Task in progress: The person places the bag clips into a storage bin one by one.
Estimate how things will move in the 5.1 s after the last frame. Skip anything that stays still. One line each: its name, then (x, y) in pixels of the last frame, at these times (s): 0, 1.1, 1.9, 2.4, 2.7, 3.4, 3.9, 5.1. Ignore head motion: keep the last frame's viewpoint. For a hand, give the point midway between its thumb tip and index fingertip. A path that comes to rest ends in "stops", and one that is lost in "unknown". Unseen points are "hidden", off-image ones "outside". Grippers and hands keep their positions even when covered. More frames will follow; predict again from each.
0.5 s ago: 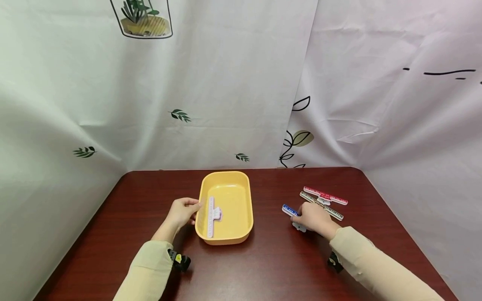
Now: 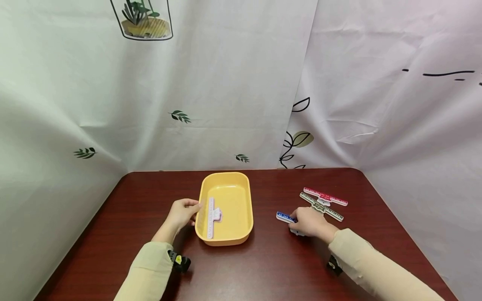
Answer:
blue bag clip: (296, 222) (291, 221) (291, 221) (292, 217) (289, 214) (285, 209) (283, 205) (275, 198)
right hand: (288, 226) (289, 223) (300, 230) (296, 221) (292, 216) (290, 210) (287, 206) (280, 198)

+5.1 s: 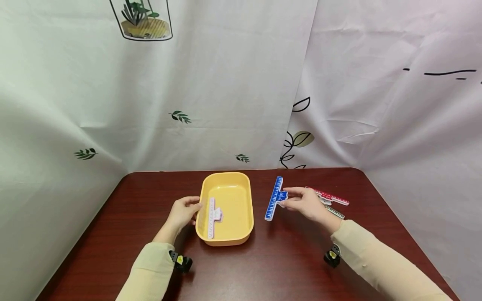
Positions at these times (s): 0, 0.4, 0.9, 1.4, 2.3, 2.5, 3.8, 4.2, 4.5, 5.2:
blue bag clip: (276, 198) (271, 199) (264, 197) (257, 197) (246, 201) (244, 202) (233, 212) (229, 213) (228, 214) (224, 216)
right hand: (280, 199) (276, 198) (268, 198) (260, 199) (248, 202) (246, 203) (233, 212) (228, 214) (226, 215) (224, 222)

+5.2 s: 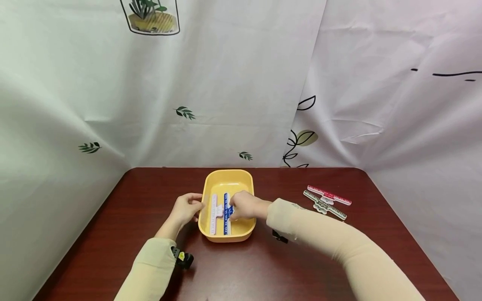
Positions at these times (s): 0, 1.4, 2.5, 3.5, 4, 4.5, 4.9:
right hand: (226, 219) (222, 221) (225, 209) (230, 205) (237, 202) (243, 201) (248, 200)

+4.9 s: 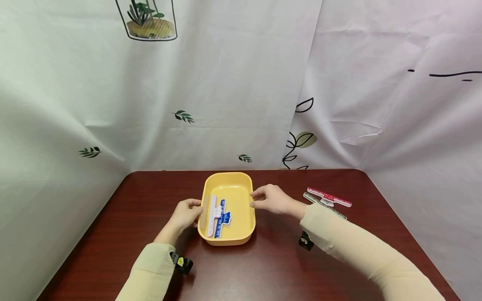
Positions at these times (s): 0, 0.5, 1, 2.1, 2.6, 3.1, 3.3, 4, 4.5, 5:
right hand: (247, 202) (253, 202) (259, 201) (276, 198) (285, 198) (294, 198) (297, 197) (305, 196) (310, 205) (318, 212)

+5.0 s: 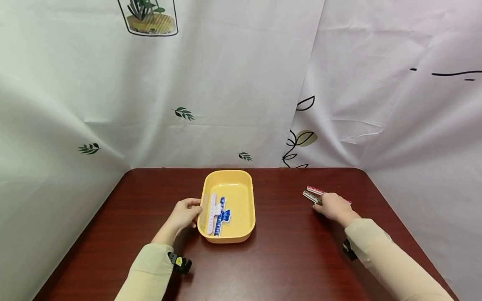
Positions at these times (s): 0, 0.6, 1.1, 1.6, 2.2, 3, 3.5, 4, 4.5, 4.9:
olive green bag clip: (322, 203) (321, 202) (315, 201) (313, 204) (312, 205) (311, 205) (310, 206) (308, 206) (307, 205) (303, 205)
right hand: (318, 211) (319, 210) (316, 210) (318, 212) (319, 214) (316, 214) (313, 208) (312, 208) (311, 206) (307, 205)

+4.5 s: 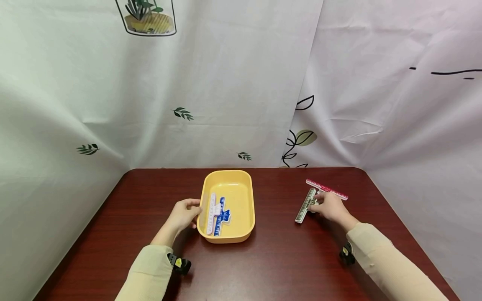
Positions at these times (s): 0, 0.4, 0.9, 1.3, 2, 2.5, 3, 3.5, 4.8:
olive green bag clip: (307, 205) (303, 205) (298, 205) (296, 205) (294, 203) (292, 203) (290, 204) (287, 204) (274, 203)
right hand: (310, 206) (307, 205) (302, 204) (300, 204) (298, 203) (297, 203) (294, 204) (291, 205) (278, 205)

